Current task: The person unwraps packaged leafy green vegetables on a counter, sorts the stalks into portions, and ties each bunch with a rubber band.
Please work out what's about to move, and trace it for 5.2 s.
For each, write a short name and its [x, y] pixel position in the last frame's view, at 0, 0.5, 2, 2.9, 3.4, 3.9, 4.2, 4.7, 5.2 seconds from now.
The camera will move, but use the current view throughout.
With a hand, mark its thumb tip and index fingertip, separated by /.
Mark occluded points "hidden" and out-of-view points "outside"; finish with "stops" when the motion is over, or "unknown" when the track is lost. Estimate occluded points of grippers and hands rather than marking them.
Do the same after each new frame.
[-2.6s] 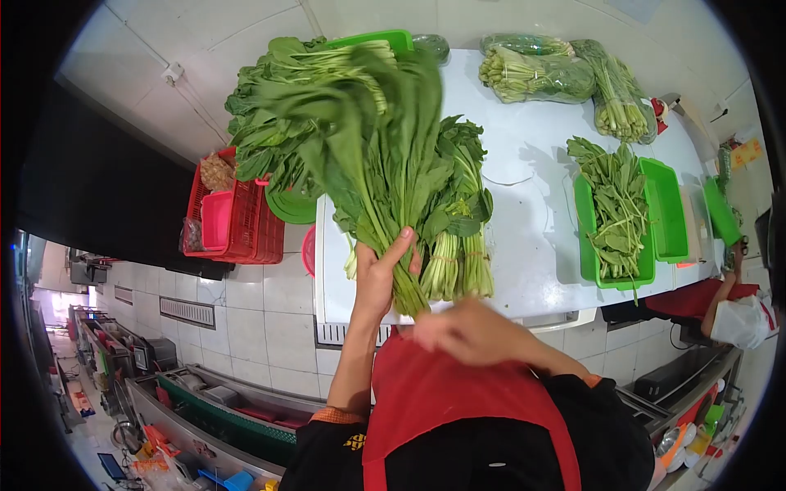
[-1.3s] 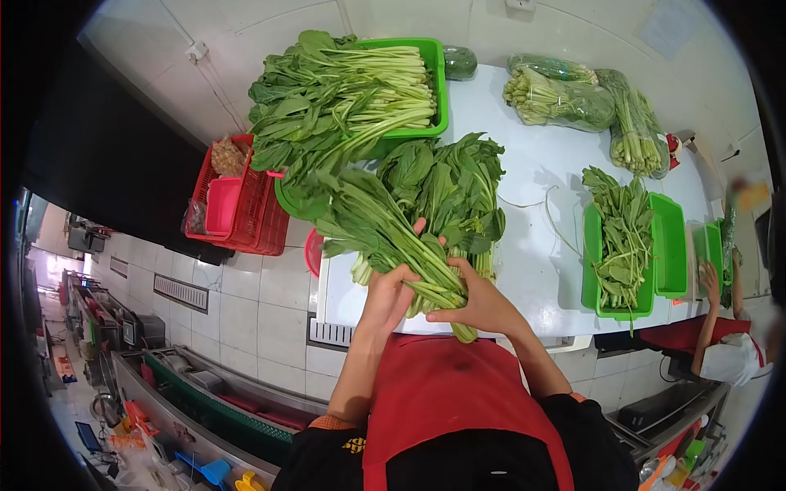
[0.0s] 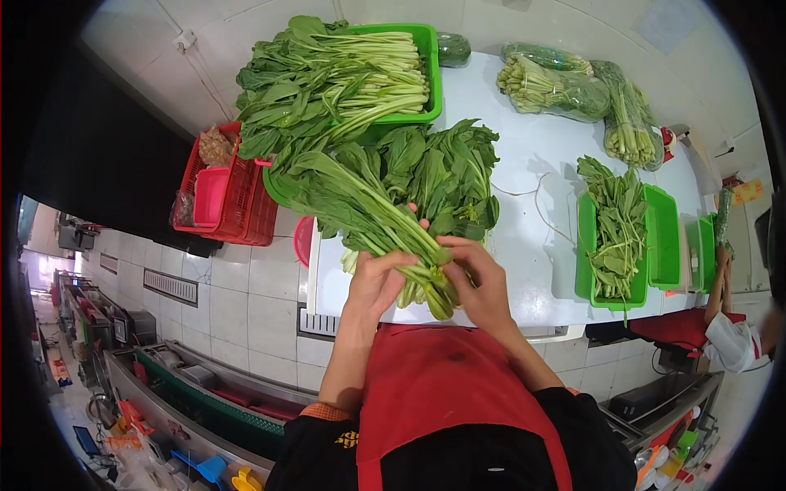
bunch of leafy greens: [368, 218] [343, 219] [317, 215] [368, 242] [297, 63] [330, 73] [330, 73] [330, 73] hidden
bunch of leafy greens: hidden hidden hidden hidden [378, 211] [378, 211] [378, 211] [378, 211] [385, 190]
small green leaf: [438, 304] [568, 308] hidden hidden hidden hidden hidden hidden hidden
left hand: [410, 257]/[401, 200] [372, 211]/[369, 212] [369, 269]/[311, 184] [288, 219]/[313, 177] [161, 91]/[176, 83] [302, 90]/[301, 70] [325, 147]/[324, 136] [377, 238]/[356, 231] [377, 225]/[351, 225]
right hand: [445, 265]/[443, 253] [537, 293]/[538, 284] [412, 300]/[420, 245] [485, 263]/[444, 240] [419, 61]/[373, 17] [410, 85]/[399, 59] [491, 140]/[492, 130] [468, 265]/[489, 251] [420, 264]/[411, 252]

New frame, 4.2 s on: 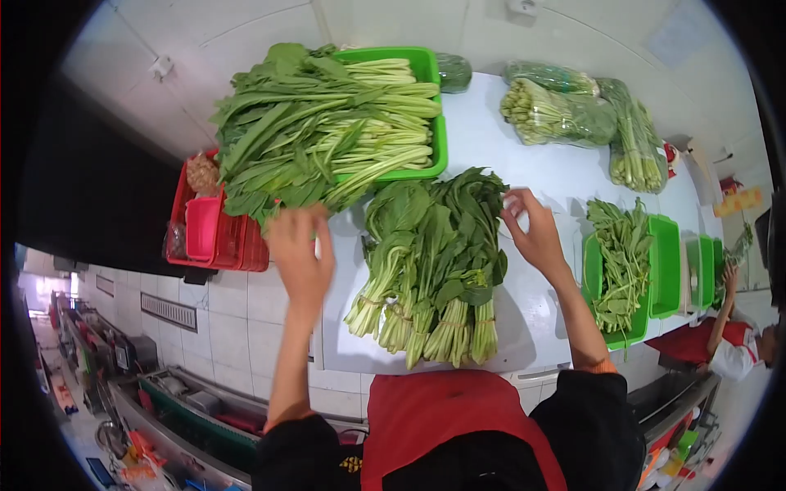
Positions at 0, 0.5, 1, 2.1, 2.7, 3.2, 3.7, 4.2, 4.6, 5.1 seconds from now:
bunch of leafy greens: [384, 270] [384, 270] [394, 286] [346, 330] [400, 342] [378, 319] [366, 322] [376, 303] [395, 292] [386, 281]
thin tan tie: hidden hidden [350, 291] [430, 319] [402, 314] [377, 310] [470, 282] [539, 257] [552, 265] [552, 265]
left hand: [321, 220]/[319, 207] [381, 301]/[359, 293] [388, 326]/[359, 323] [441, 346]/[430, 320] [349, 304]/[374, 303] [415, 333]/[413, 323] [323, 328]/[354, 324] [363, 290]/[379, 256] [424, 306]/[451, 256] [339, 283]/[374, 243]
right hand: [505, 202]/[506, 189] [475, 328]/[495, 309] [431, 353]/[420, 335] [452, 349]/[450, 338] [479, 353]/[469, 351] [444, 353]/[441, 342] [447, 364]/[445, 361] [583, 282]/[593, 268] [453, 362]/[462, 315] [484, 348]/[487, 315]

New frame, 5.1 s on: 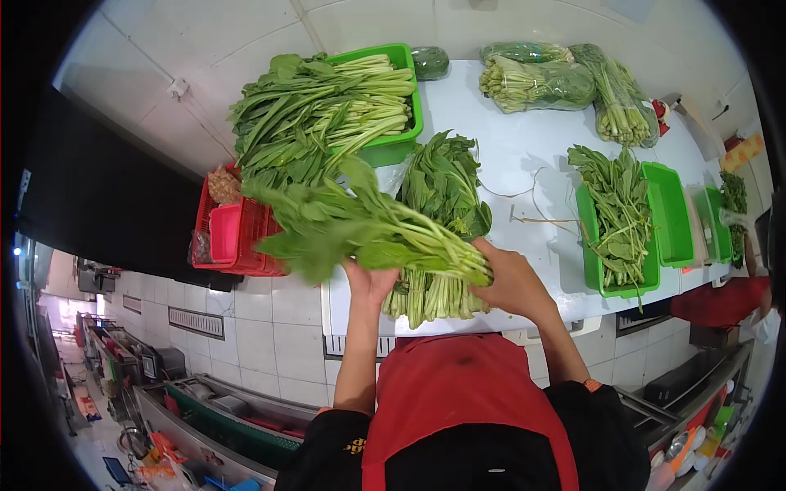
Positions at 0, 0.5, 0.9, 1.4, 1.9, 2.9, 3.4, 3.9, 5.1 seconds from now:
bunch of leafy greens: [375, 231] [394, 248] [425, 252] [414, 251] [413, 260] [406, 266] [423, 265] [438, 265] [407, 267]
single leafy stalk: hidden hidden hidden hidden hidden hidden [437, 243] [639, 207] hidden
left hand: [335, 235]/[365, 203] [315, 237]/[335, 210] [296, 241]/[296, 236] [425, 273]/[429, 257] [414, 280]/[395, 267] [397, 296]/[384, 286] [420, 288]/[448, 269] [428, 292]/[446, 268] [341, 283]/[322, 257]
right hand: [472, 286]/[471, 254] [505, 268]/[464, 245] [498, 296]/[492, 257] [475, 273]/[480, 252] [476, 266]/[476, 254] [455, 273]/[447, 268] [470, 237]/[471, 235] [633, 206]/[622, 215] [462, 306]/[475, 238]

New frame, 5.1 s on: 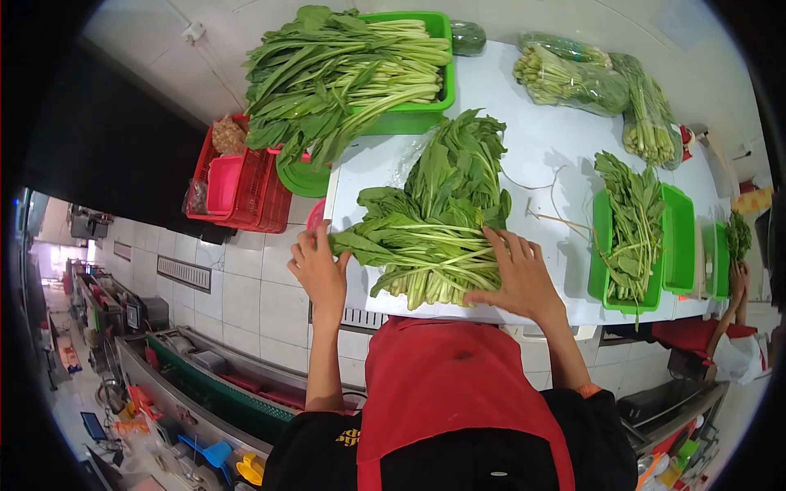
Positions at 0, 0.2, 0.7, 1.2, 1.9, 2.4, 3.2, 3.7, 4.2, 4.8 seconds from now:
bunch of leafy greens: [418, 245] [411, 249] [408, 252] [380, 269] [416, 241] [435, 217] [418, 235] [323, 82] [329, 59] [325, 62]
left hand: [343, 252]/[327, 222] [347, 258]/[323, 232] [346, 273]/[318, 243] [324, 265]/[390, 226] [330, 236]/[370, 208] [346, 194]/[367, 176] [390, 229]/[451, 209] [280, 68]/[315, 41] [337, 135]/[340, 118] [317, 111]/[331, 104]
right hand: [468, 295]/[493, 227] [479, 309]/[492, 246] [494, 293]/[498, 267] [495, 311]/[474, 284] [505, 290]/[500, 242] [499, 279]/[484, 276] [481, 311]/[460, 282] [446, 125]/[436, 81] [389, 91]/[391, 51] [366, 100]/[366, 39]

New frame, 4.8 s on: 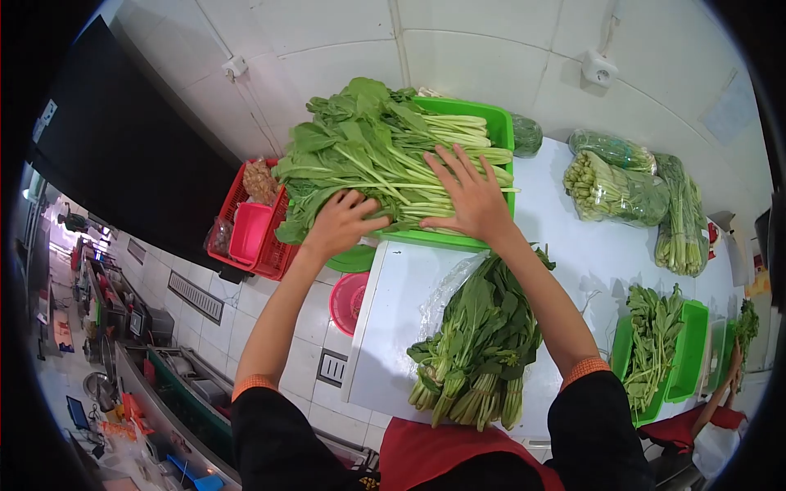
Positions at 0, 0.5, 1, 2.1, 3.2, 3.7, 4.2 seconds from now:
bunch of leafy greens: hidden hidden hidden [410, 280] [218, 183] [228, 218] [248, 208]
thin tan tie: hidden hidden hidden hidden [220, 217] [252, 258] [261, 275]
left hand: [366, 220]/[382, 216] [354, 281]/[380, 256] [325, 439]/[318, 422] [277, 371]/[288, 354] [209, 180]/[233, 168] [253, 238]/[260, 230] [276, 236]/[291, 219]
right hand: [422, 224]/[431, 151] [496, 172]/[502, 145] [484, 404]/[490, 399] [402, 365]/[425, 334] [229, 225]/[237, 223] [254, 259]/[260, 258] [268, 294]/[279, 293]

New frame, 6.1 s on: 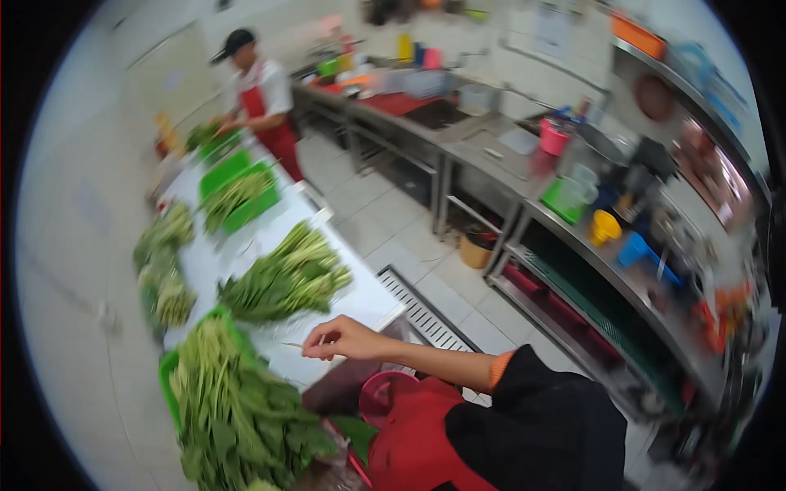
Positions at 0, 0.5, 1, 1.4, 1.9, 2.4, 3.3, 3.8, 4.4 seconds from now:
bunch of leafy greens: hidden hidden hidden [306, 327] [302, 287] [265, 384] [268, 410] [225, 420] [237, 423]
thin tan tie: [295, 345] [311, 339] [321, 336] stops

